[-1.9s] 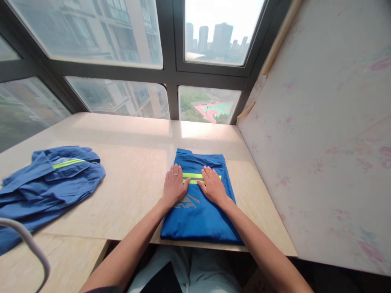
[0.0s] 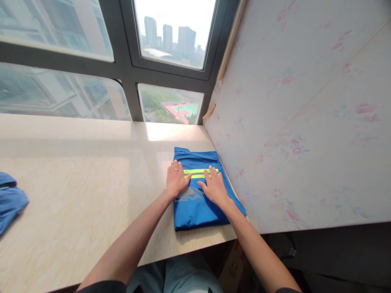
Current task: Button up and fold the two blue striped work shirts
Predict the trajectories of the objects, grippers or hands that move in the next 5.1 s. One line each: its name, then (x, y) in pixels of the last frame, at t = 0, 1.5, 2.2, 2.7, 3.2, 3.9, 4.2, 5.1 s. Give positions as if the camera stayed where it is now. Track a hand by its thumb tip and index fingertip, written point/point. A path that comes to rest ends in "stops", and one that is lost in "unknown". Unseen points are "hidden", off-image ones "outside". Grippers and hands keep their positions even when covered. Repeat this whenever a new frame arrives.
purplish-blue striped work shirt: (10, 202) (10, 202) (10, 202) (10, 202) outside (28, 229) (106, 205) (112, 235)
left hand: (189, 175)/(179, 163) (203, 212)/(196, 195) (139, 215)/(145, 209) (78, 231)/(89, 227) (96, 232)/(99, 234) (93, 262)/(105, 252) (79, 281)/(96, 270) (12, 224)/outside
right hand: (200, 181)/(206, 170) (216, 196)/(213, 189) (218, 193)/(215, 188) (34, 221)/(25, 211) outside (79, 156)/(88, 158) (153, 162)/(153, 160) (180, 166)/(183, 158)

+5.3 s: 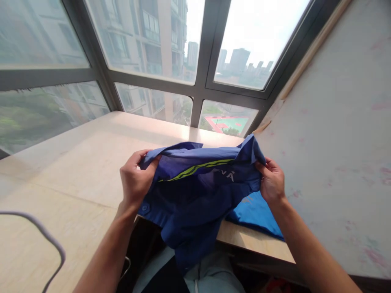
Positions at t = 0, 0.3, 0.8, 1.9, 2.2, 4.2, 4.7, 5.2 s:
purplish-blue striped work shirt: (197, 191) (199, 197) (199, 203) (195, 221) (186, 224) hidden (180, 184) (179, 185)
left hand: (158, 157)/(152, 152) (166, 165)/(164, 162) (199, 206)/(190, 200) (157, 202)/(161, 212) (112, 206)/(113, 230) unknown
right hand: (255, 162)/(258, 156) (261, 165)/(263, 160) (258, 170)/(258, 167) (182, 182)/(170, 161) (179, 179)/(178, 179) unknown

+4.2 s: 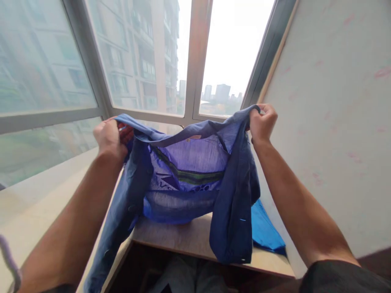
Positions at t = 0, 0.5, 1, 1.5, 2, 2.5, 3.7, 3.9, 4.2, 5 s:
purplish-blue striped work shirt: hidden (173, 204) (172, 206) (173, 198) (170, 198) (167, 195) (166, 198) (165, 200) (164, 190) (167, 206)

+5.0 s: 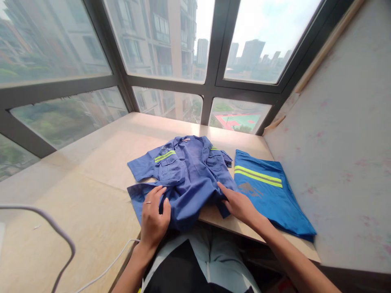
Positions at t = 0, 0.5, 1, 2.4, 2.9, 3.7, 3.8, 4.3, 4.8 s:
purplish-blue striped work shirt: (186, 177) (191, 170) (196, 160) (195, 171) (195, 173) (192, 171) (191, 172) (189, 171) (191, 165)
left hand: (167, 199)/(166, 188) (191, 179)/(188, 169) (186, 164)/(184, 156) (230, 227)/(224, 197) (228, 239)/(241, 234) (183, 206)/(173, 193) (180, 202)/(170, 191) (208, 189)/(205, 177) (210, 180)/(207, 166)
right hand: (226, 202)/(218, 183) (237, 180)/(237, 183) (254, 156)/(254, 153) (260, 193)/(254, 190) (228, 191)/(227, 184) (245, 169)/(242, 169) (240, 170)/(241, 170) (233, 182)/(238, 177) (241, 183)/(242, 183)

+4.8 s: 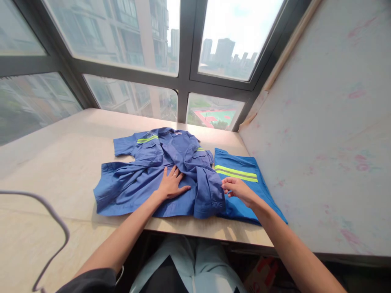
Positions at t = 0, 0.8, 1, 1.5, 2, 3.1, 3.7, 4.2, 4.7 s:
purplish-blue striped work shirt: (166, 173) (166, 173) (166, 177) (163, 177) (163, 177) (165, 175) (162, 186) (164, 187) (167, 184)
left hand: (190, 187)/(186, 171) (189, 217)/(191, 204) (170, 226)/(173, 218) (104, 177)/(96, 185) unknown
right hand: (222, 187)/(223, 186) (183, 203)/(178, 187) (173, 205)/(172, 190) (187, 208)/(189, 203) (175, 183)/(175, 170) (174, 188)/(171, 175) (197, 157)/(197, 151) (206, 153)/(207, 151) (227, 136)/(231, 131)

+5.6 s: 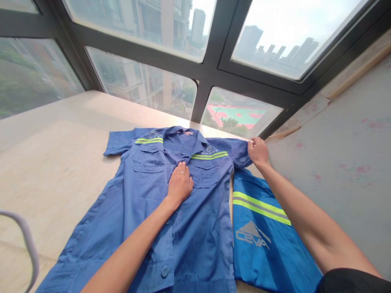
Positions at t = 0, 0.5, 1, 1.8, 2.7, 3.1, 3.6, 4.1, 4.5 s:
left hand: (190, 178)/(189, 167) (190, 177)/(184, 165) (188, 179)/(184, 169) (161, 146)/(160, 146) (164, 135)/(161, 132) (173, 167)/(171, 162) (172, 158)/(173, 161) (173, 224)/(173, 208) (162, 281)/(170, 258)
right hand: (252, 141)/(252, 140) (221, 158)/(217, 152) (204, 162)/(202, 157) (202, 161)/(200, 158) (202, 160)/(200, 157) (202, 160)/(200, 158) (202, 161)/(201, 156) (193, 172)/(191, 167) (173, 252)/(167, 231)

